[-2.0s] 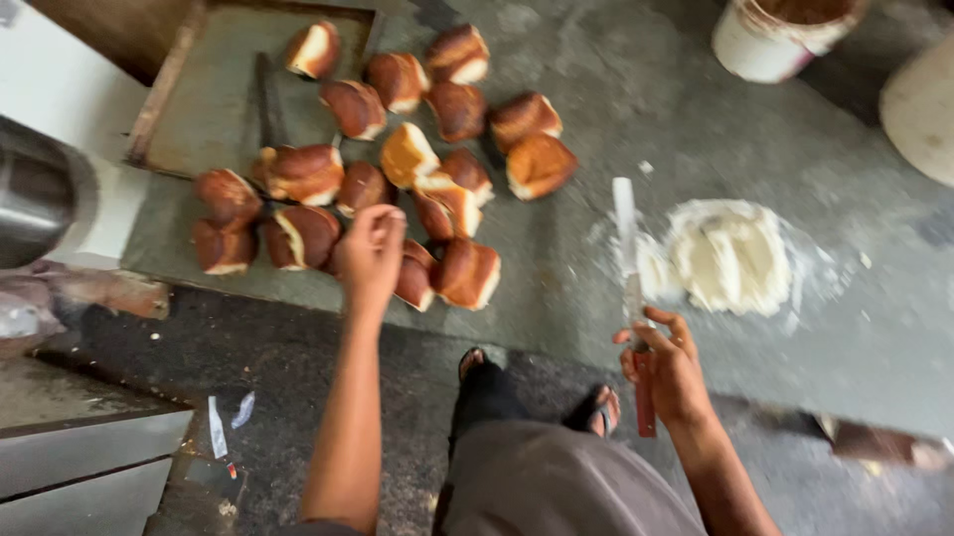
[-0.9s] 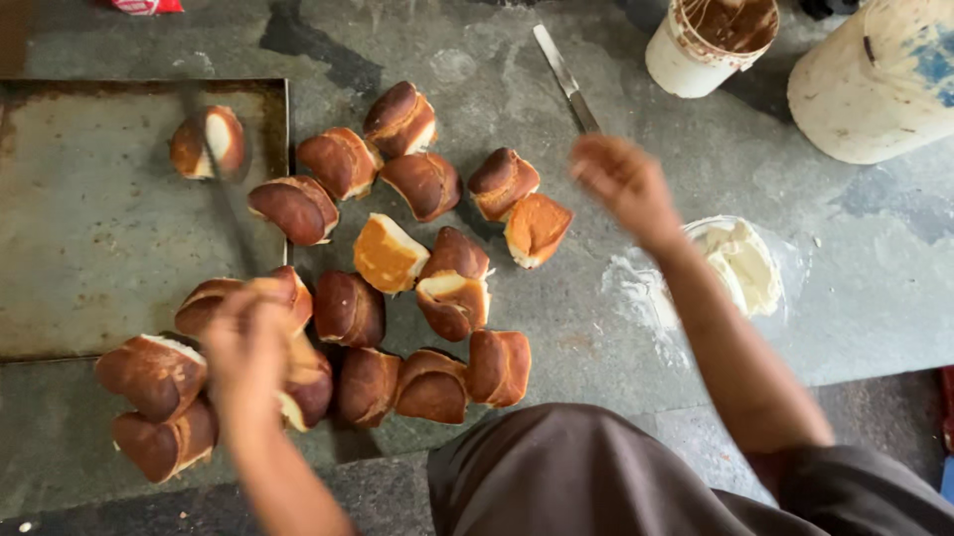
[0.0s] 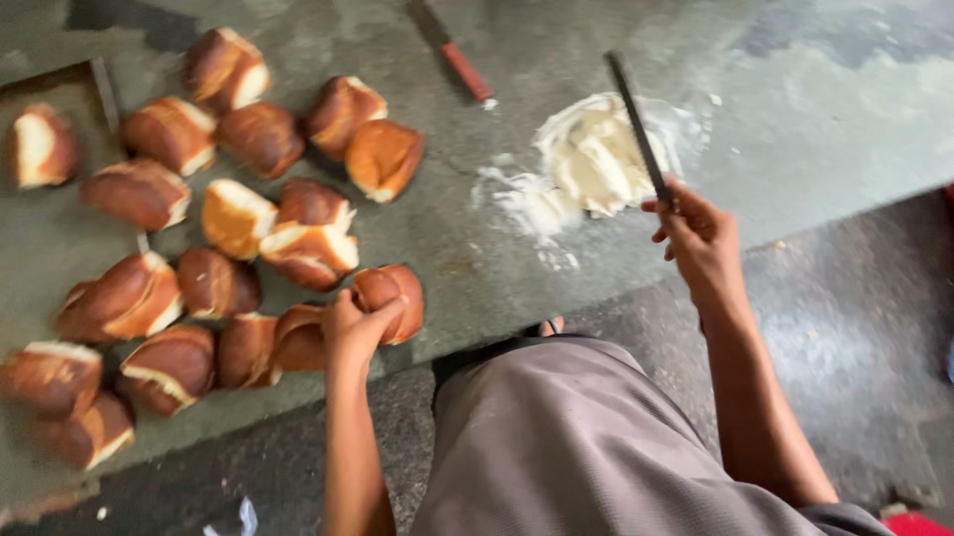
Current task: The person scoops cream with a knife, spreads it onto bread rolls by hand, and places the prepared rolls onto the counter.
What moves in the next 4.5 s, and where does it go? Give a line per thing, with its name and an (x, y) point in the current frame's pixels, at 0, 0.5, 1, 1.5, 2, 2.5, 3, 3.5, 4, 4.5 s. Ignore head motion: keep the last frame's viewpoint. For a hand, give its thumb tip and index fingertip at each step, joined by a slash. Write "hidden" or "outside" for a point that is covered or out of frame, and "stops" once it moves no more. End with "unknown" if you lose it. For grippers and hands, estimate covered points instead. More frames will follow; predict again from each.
long serrated knife with wooden handle: (659, 182) (688, 267) (575, 303) (416, 273) (414, 256) (384, 230) (305, 275) (419, 217) (437, 224) (306, 281)
brown bread roll: (388, 302) (411, 252) (421, 220) (346, 186) (294, 158) (340, 167) (374, 166) (365, 164) (339, 159) (365, 162)
left hand: (402, 302)/(371, 295) (388, 245)/(399, 231) (384, 215)/(408, 198) (299, 193)/(343, 167) (322, 193)/(254, 139) (387, 179)/(299, 145) (407, 187)/(359, 152) (376, 186)/(331, 143) (378, 178)/(303, 148) (406, 178)/(337, 155)
right hand: (663, 205)/(659, 176) (685, 273)/(670, 242) (598, 315)/(591, 287) (483, 290)/(464, 257) (478, 258)/(473, 220) (449, 243)/(444, 196) (430, 283)/(387, 241) (482, 246)/(463, 203) (488, 243)/(481, 198) (416, 291)/(376, 253)

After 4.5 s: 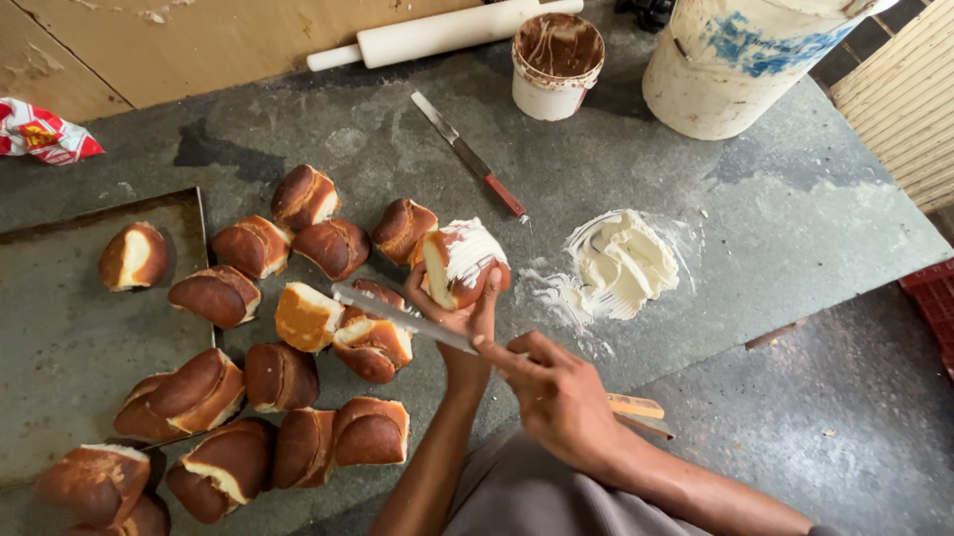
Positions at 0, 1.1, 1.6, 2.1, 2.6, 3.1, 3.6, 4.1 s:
long serrated knife with wooden handle: (492, 351) (636, 351) (554, 320) (553, 353) (578, 388) (633, 325) (640, 282) (621, 392)
brown bread roll: (464, 264) (476, 323) (476, 337) (454, 325) (452, 314) (479, 273) (510, 157) (510, 157)
left hand: (495, 275)/(436, 259) (432, 299)/(470, 286) (443, 312)/(477, 300) (412, 307)/(443, 291) (410, 294)/(443, 283) (475, 256)/(478, 254) (483, 165)/(473, 150) (451, 278)/(418, 268)
right hand: (516, 370)/(486, 337) (627, 383)/(641, 336) (570, 343)/(546, 312) (568, 376)/(545, 344) (589, 411)/(564, 388) (648, 348)/(637, 325) (646, 308)/(642, 280) (626, 411)/(605, 381)

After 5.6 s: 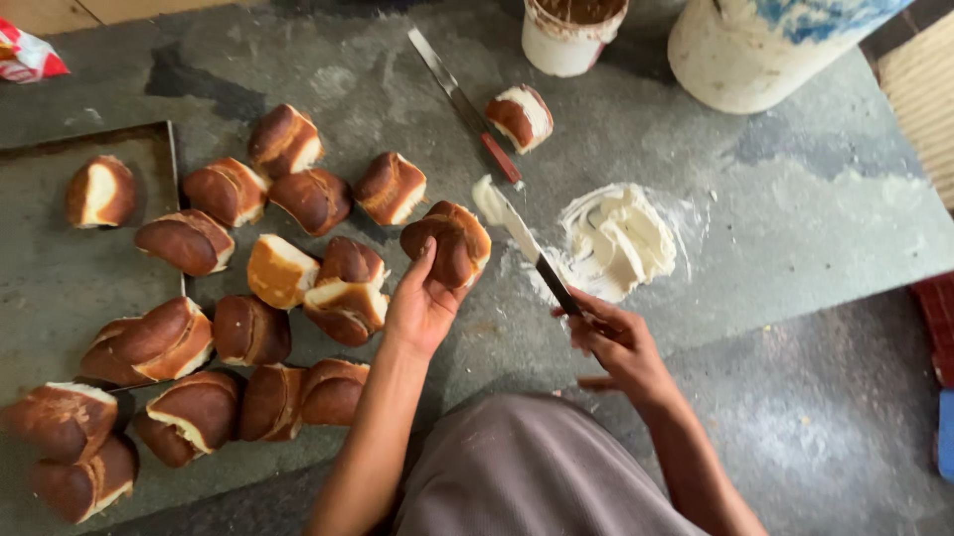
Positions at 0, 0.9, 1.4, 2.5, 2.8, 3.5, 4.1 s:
long serrated knife with wooden handle: (563, 298) (570, 275) (513, 282) (533, 309) (546, 303) (640, 224) (659, 216)
bread roll with golden underside: (447, 244) (473, 196) (476, 210) (445, 216) (441, 208) (449, 117) (413, 108)
left hand: (426, 244)/(444, 231) (506, 236)/(444, 193) (507, 238)/(442, 204) (469, 238)/(415, 207) (463, 228)/(416, 198) (438, 107)/(420, 103) (422, 179)/(398, 182)
right hand: (579, 329)/(568, 288) (577, 287)/(565, 249) (552, 329)/(524, 282) (546, 337)/(518, 286) (563, 339)/(542, 311) (648, 258)/(652, 229) (668, 256)/(671, 222)

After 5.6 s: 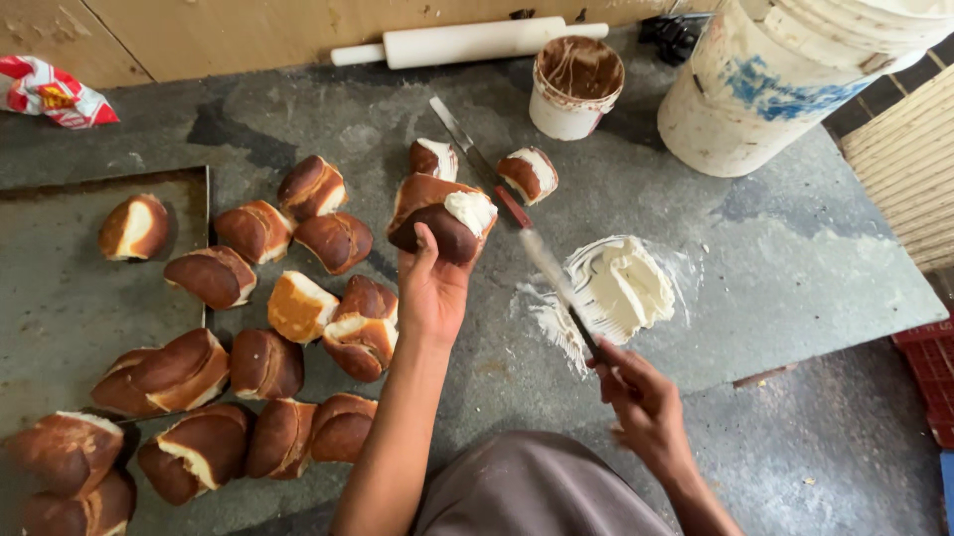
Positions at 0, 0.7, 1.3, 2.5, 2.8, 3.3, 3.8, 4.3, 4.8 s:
long serrated knife with wooden handle: (587, 337) (567, 293) (667, 281) (636, 285) (660, 304) (619, 353) (534, 315) (581, 342) (552, 279)
brown bread roll: (441, 219) (500, 230) (477, 257) (455, 197) stops
brown bread roll: (359, 345) (359, 345) (359, 345) (378, 335) (389, 327) (481, 293) (483, 285) (435, 233) (482, 241)
left hand: (417, 231)/(440, 206) (540, 261)/(480, 225) (470, 252)/(462, 232) (389, 338)/(362, 323) (414, 332)/(374, 324) (467, 280)/(477, 270) (467, 286)/(481, 267) (434, 243)/(430, 221) (513, 264)/(465, 232)
right hand: (601, 373)/(596, 333) (578, 330)/(571, 289) (668, 327)/(670, 290) (643, 316)/(647, 288) (661, 332)/(667, 304) (633, 368)/(627, 348) (545, 351)/(541, 315) (593, 369)/(586, 330) (563, 311)/(559, 272)

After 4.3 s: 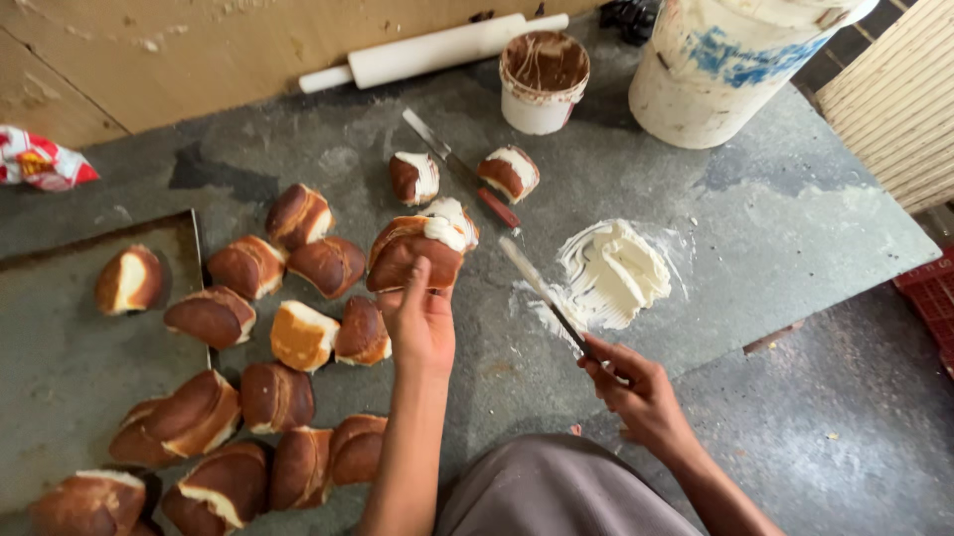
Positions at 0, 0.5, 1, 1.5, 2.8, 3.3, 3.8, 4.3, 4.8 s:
long serrated knife with wooden handle: (578, 342) (540, 285) (528, 324) (647, 301) (633, 360) (528, 302) (553, 361) (474, 294) (518, 282)
brown bread roll: (419, 252) (469, 254) (464, 261) (413, 283) (381, 239) stops
brown bread roll: (326, 265) (326, 265) (326, 265) (326, 265) (410, 275) (454, 272) (384, 248) (382, 254) (395, 240)
left hand: (418, 265)/(412, 242) (500, 275)/(447, 251) (485, 284)/(426, 255) (409, 284)/(401, 271) (387, 275)/(397, 263) (434, 271)/(453, 251) (369, 261)/(382, 239) (427, 276)/(350, 245) (437, 262)/(354, 236)
right hand: (593, 368)/(582, 330) (555, 316)/(546, 277) (555, 365)/(532, 331) (656, 342)/(660, 306) (637, 375)/(635, 351) (537, 337)/(530, 302) (559, 386)/(558, 349) (481, 317)/(478, 272) (537, 325)/(526, 277)

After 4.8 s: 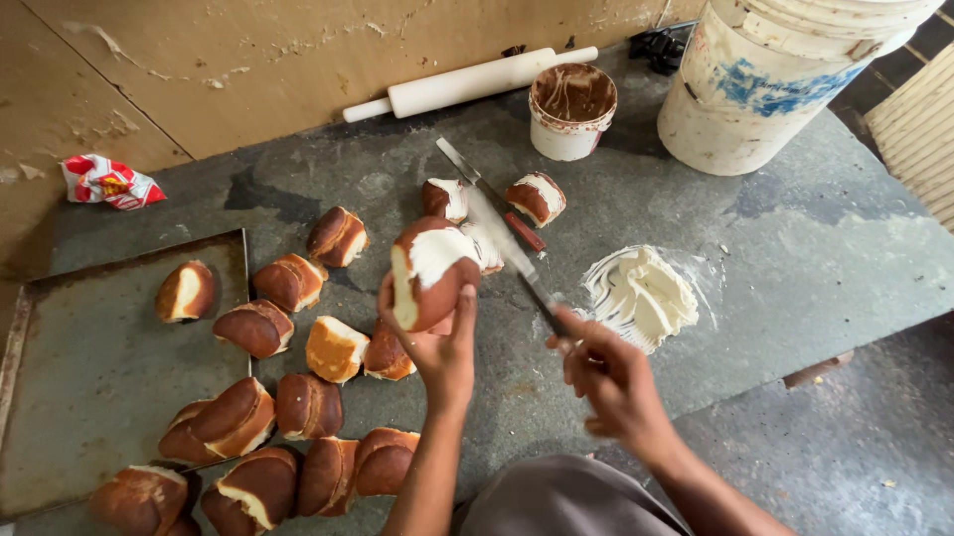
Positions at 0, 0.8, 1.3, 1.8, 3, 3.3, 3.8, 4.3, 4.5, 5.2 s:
long serrated knife with wooden handle: (547, 313) (537, 341) (579, 288) (549, 284) (643, 338) (597, 369) (535, 349) (565, 345) (547, 337) (519, 338)
brown bread roll: (434, 272) (465, 269) (367, 293) (344, 292) stops
dark brown bread roll: (337, 237) (337, 237) (337, 237) (321, 222) (456, 310) (455, 303) (435, 278) (432, 260) (459, 267) (441, 285)
left hand: (472, 292)/(398, 268) (497, 289)/(432, 267) (370, 299)/(347, 291) (305, 222)/(284, 211) (420, 305)/(445, 297) (419, 305)/(448, 291) (390, 288)/(422, 261) (460, 286)/(404, 253) (494, 295)/(439, 263) (465, 312)/(418, 278)
right hand: (565, 353)/(554, 308) (551, 374)/(520, 326) (594, 337)/(590, 301) (558, 313)/(557, 283) (648, 359)/(642, 333) (601, 372)/(587, 350) (545, 383)/(531, 349) (568, 348)/(556, 315) (545, 335)/(535, 300) (534, 378)/(510, 341)

